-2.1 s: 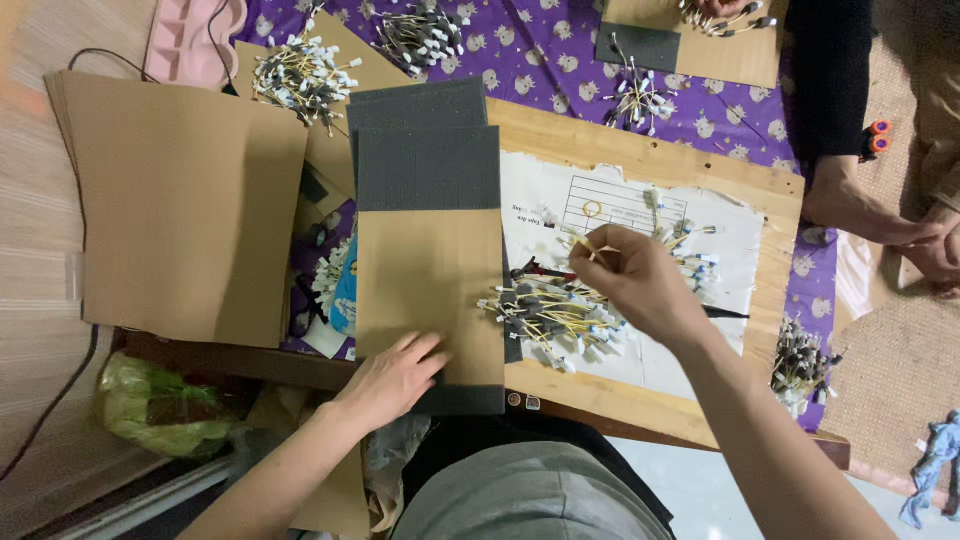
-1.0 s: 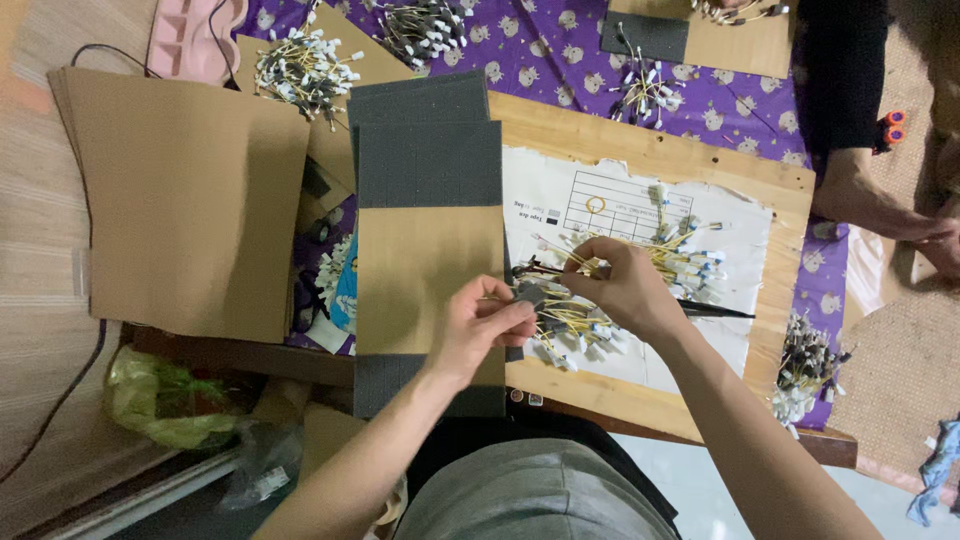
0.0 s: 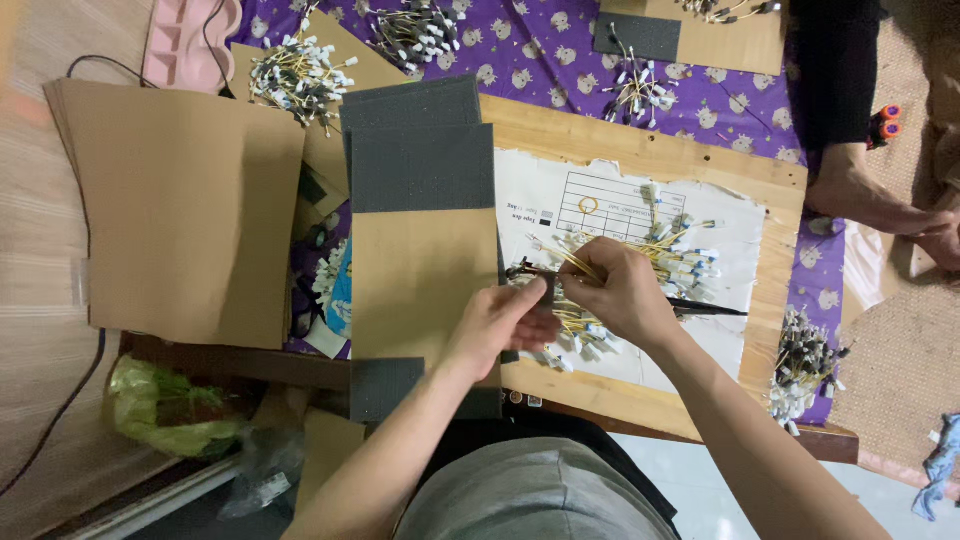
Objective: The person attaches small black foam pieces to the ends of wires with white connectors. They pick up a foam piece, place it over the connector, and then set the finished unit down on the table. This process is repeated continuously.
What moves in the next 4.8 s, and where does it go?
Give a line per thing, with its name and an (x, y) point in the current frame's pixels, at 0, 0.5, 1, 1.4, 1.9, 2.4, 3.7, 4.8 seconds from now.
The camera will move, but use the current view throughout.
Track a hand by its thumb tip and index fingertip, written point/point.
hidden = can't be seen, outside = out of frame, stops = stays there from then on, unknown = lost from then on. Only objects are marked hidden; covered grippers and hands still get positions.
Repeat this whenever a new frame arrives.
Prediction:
small dark foam piece: (546, 287) (550, 259) (549, 280) (546, 278) (546, 296) hidden hidden hidden
yellow wire with white connectors: (543, 272) (546, 271) (550, 277) (543, 281) (540, 297) (531, 303) hidden hidden
left hand: (537, 283)/(548, 310) (496, 249)/(551, 282) (547, 282)/(558, 261) (522, 271)/(530, 227) (549, 313)/(548, 232) (543, 311)/(546, 291) (417, 399)/(403, 380) (412, 394)/(400, 369)
right hand: (565, 278)/(572, 270) (571, 279)/(575, 272) (571, 279)/(572, 278) (567, 291)/(570, 291) (567, 294)/(563, 298) (613, 253)/(593, 262) (567, 275)/(573, 273) (565, 278)/(563, 265)

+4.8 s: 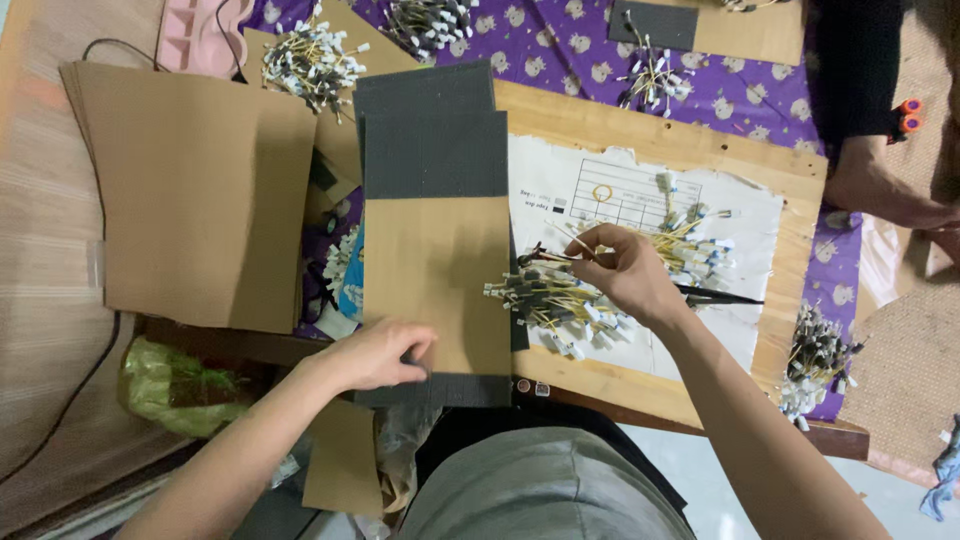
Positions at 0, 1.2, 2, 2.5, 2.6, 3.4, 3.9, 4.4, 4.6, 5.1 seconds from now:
small dark foam piece: (411, 360) (558, 269) (563, 249) (559, 264) (561, 265) (555, 280) hidden hidden hidden hidden
yellow wire with white connectors: (564, 258) (563, 259) (564, 265) (557, 262) (558, 261) (547, 279) (531, 275) hidden hidden hidden
yellow wire with white connectors: (579, 243) (580, 242) (593, 241) (594, 242) (593, 242) (571, 263) (592, 232) (561, 253) stops
left hand: (420, 382)/(408, 357) (557, 266)/(546, 274) (520, 228)/(564, 244) (552, 275)/(548, 221) (541, 264)/(546, 224) (555, 295)/(548, 250) (492, 281)/(500, 271) (412, 367)/(413, 343) (411, 387)/(396, 381) (414, 364)/(397, 344)
right hand: (575, 269)/(573, 256) (577, 268)/(577, 258) (584, 267)/(586, 265) (583, 268)/(582, 266) (581, 268)/(584, 265) (574, 281)/(575, 277) (604, 254)/(594, 234) (558, 265)/(552, 254) (561, 264)/(557, 250) (570, 266)/(559, 244)

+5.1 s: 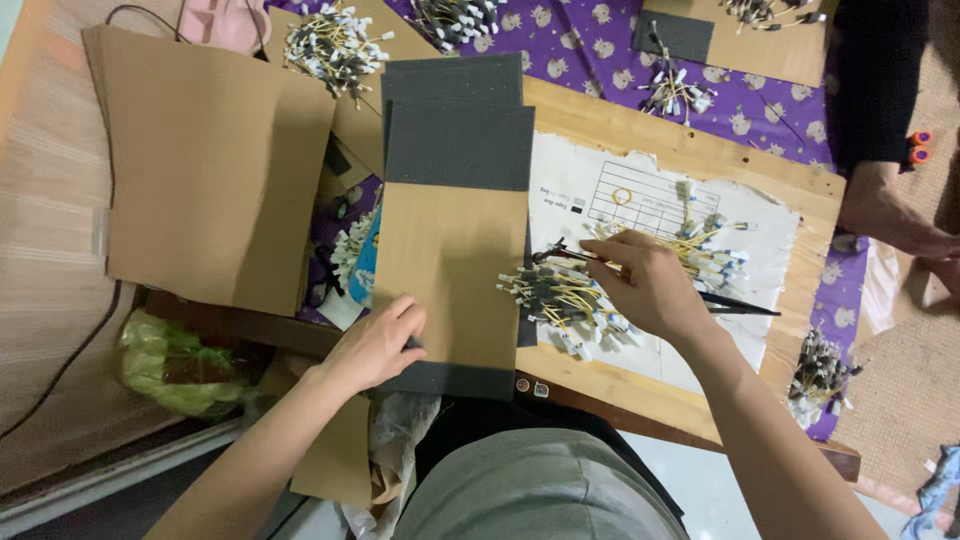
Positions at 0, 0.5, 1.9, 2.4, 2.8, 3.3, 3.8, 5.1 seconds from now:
small dark foam piece: (411, 345) (572, 274) (586, 255) (588, 264) (586, 269) (588, 293) hidden hidden
yellow wire with white connectors: (585, 256) (586, 256) (596, 254) (588, 258) (574, 272) (577, 294) (535, 279) hidden
left hand: (424, 355)/(409, 333) (557, 285)/(554, 275) (547, 244)/(582, 288) (581, 275)/(576, 229) (554, 248)/(566, 206) (582, 304)/(594, 248) (544, 292)/(549, 286) (396, 360)/(379, 351)
right hand: (592, 265)/(582, 243) (594, 268)/(584, 242) (609, 252)/(612, 247) (609, 272)/(612, 263) (606, 293)/(608, 279) (601, 297)/(601, 299) (673, 232)/(668, 223) (713, 187)/(709, 180)

